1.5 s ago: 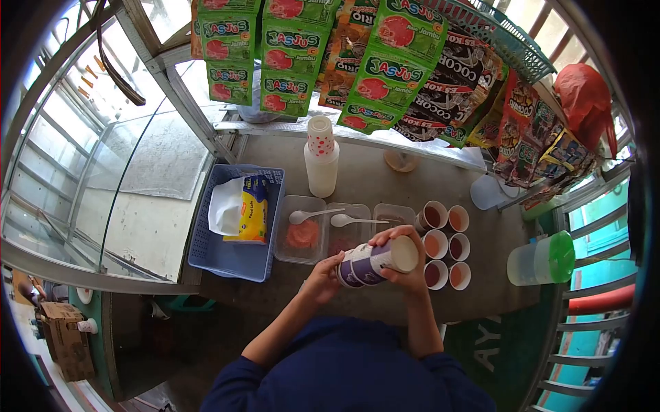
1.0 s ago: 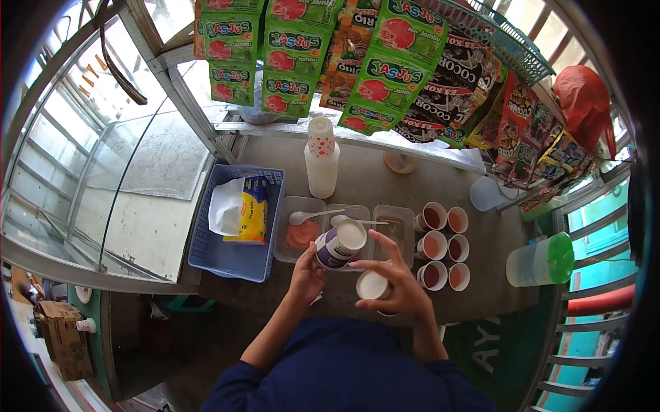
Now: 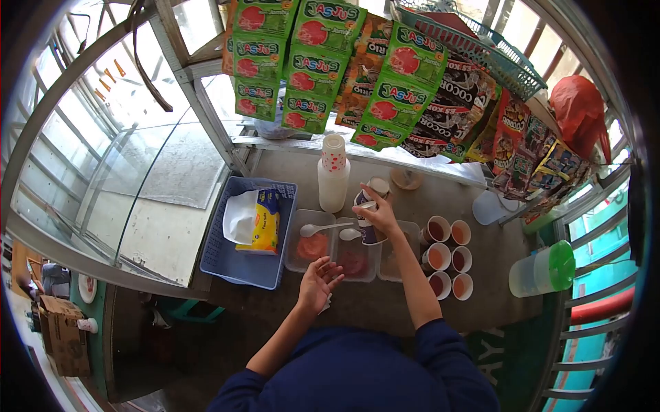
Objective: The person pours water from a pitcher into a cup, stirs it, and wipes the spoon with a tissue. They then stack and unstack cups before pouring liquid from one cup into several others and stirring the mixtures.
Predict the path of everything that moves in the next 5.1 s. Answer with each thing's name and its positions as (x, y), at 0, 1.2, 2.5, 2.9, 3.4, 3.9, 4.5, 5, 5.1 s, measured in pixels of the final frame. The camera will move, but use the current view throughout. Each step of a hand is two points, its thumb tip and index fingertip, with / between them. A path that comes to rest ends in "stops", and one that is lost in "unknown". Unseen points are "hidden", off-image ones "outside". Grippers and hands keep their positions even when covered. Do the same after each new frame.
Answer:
stack of purple and white paper cups: (373, 194) (365, 205) stops
purple and white paper cup: (369, 229) (374, 275) (376, 283) (376, 282) (382, 280) (387, 279) (375, 276) (357, 283) (355, 285)
left hand: (318, 260)/(327, 258) (355, 285)/(360, 276) (357, 294)/(360, 285) (365, 296)/(363, 287) (369, 305)/(363, 291) (362, 303)/(356, 298) (352, 286)/(348, 279) (358, 309)/(357, 267) (360, 308)/(358, 265)
right hand: (354, 211)/(361, 186) (362, 287)/(365, 243) (368, 312)/(385, 246) (366, 307)/(380, 250) (370, 294)/(382, 259) (373, 289)/(377, 275) (375, 289)/(382, 258) (364, 308)/(377, 269) (362, 310)/(391, 258)

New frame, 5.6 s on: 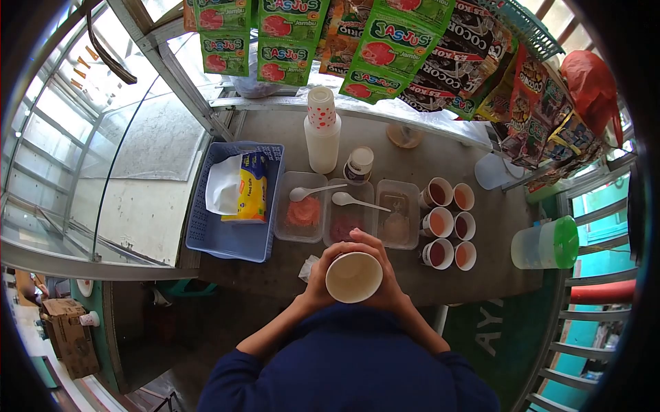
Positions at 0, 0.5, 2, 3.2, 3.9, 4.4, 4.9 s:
purple and white paper cup: (354, 277) (357, 266) (315, 237) (321, 238) (321, 239) (321, 238) (318, 234)
white plastic spoon: (356, 202) (356, 202) (372, 221) (368, 226) (373, 220) (371, 225) (353, 228)
left hand: (361, 281)/(348, 246) (361, 275)/(349, 241) (323, 244)/(306, 217) (333, 254)/(312, 220) (333, 255)/(312, 219) (333, 249)/(308, 220) (333, 244)/(303, 221)
right hand: (339, 288)/(352, 243) (343, 285)/(355, 239) (391, 219)/(381, 220) (389, 224)/(379, 225) (396, 223)/(384, 223) (396, 225)/(385, 225) (387, 245)/(376, 241)

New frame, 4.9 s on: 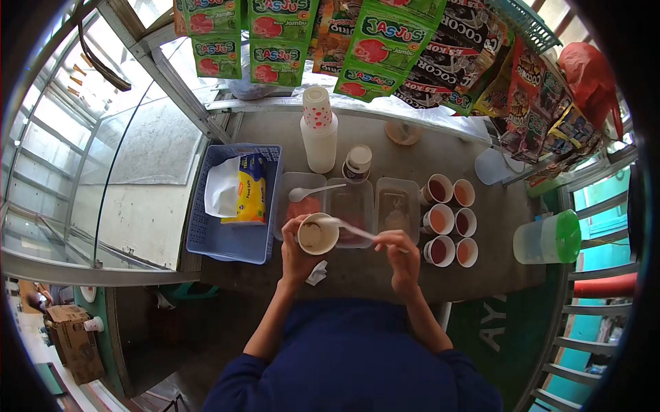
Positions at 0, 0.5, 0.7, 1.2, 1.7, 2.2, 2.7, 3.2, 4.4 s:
white plastic spoon: (352, 229) (367, 228) (370, 224) (373, 222) (372, 221) (369, 227) (369, 222) (365, 233) (372, 224)
right hand: (387, 244)/(375, 240) (384, 230)/(376, 228) (395, 226)/(383, 224) (392, 225)/(382, 224) (399, 223)/(387, 223) (388, 227)/(379, 227) (398, 228)/(385, 226) (384, 230)/(375, 229) (397, 227)/(386, 225)

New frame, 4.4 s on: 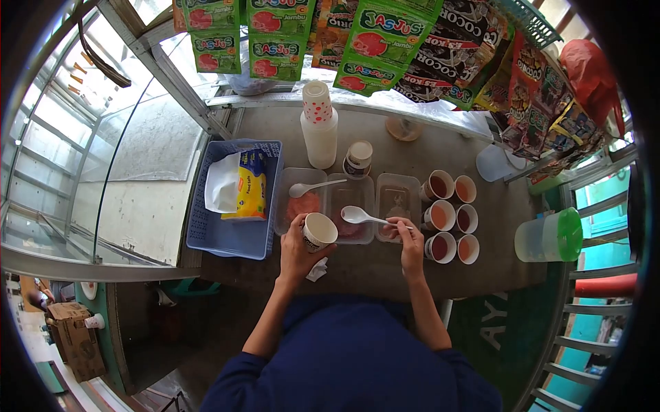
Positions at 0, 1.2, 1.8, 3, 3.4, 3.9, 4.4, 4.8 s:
purple and white paper cup: (319, 233) (322, 237) (340, 240) (428, 227) (454, 221) (457, 221) (459, 224) (451, 221)
white plastic spoon: (372, 219) (351, 236) (409, 238) (475, 224) (477, 225) (484, 224) (490, 222) (477, 224)
left hand: (334, 248)/(307, 215) (335, 248)/(308, 219) (357, 250)/(328, 225) (434, 242)/(422, 208) (453, 241)/(454, 203) (458, 241)/(459, 203) (459, 242)/(461, 205) (453, 237)/(449, 202)
right hand: (398, 223)/(387, 221) (382, 250)/(371, 245) (447, 253)/(431, 247) (494, 223)/(485, 226) (501, 227)/(491, 228) (508, 227)/(498, 229) (509, 228)/(500, 230) (494, 225)/(485, 227)

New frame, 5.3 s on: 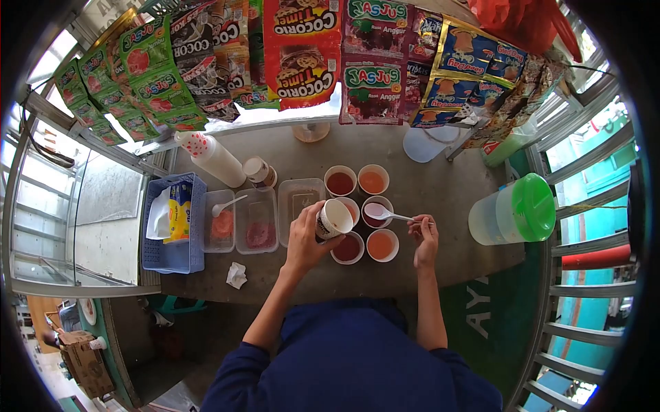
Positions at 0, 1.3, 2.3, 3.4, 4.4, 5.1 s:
purple and white paper cup: (333, 220) (327, 221) (344, 205) (306, 199) (329, 220) (308, 272)
white plastic spoon: (394, 216) (390, 216) (391, 194) (393, 199) (373, 211) (314, 281)
left hand: (343, 236)/(324, 202) (338, 237)/(318, 203) (349, 225)/(333, 189) (321, 212)/(281, 192) (340, 239)/(312, 206) (324, 280)/(292, 260)
right hand: (428, 216)/(416, 218) (406, 214)/(397, 219) (420, 196)/(406, 202) (403, 204)/(400, 211) (401, 210)/(391, 217) (374, 226)/(383, 193)

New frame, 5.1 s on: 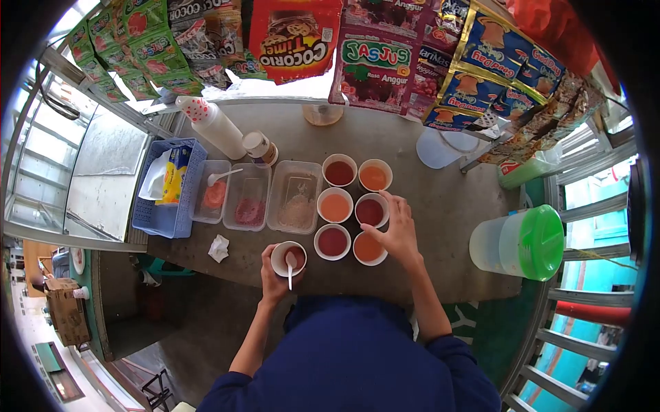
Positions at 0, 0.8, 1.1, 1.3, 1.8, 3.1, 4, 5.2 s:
paper cup of dark red drink: (371, 211) (380, 211) (392, 212) (395, 212) (395, 212) (392, 213) (391, 213) (378, 208)
left hand: (304, 271)/(275, 244) (350, 217)/(337, 196) (350, 219)/(343, 209) (345, 217)/(339, 211) (340, 209)/(333, 203) (341, 210)/(336, 205) (348, 218)/(343, 213) (343, 217)/(341, 210)
right hand: (365, 226)/(382, 192) (376, 222)/(392, 185) (388, 222)/(406, 189) (391, 222)/(409, 190) (392, 222)/(409, 191) (388, 224)/(406, 192) (387, 225)/(405, 192) (375, 220)/(390, 185)

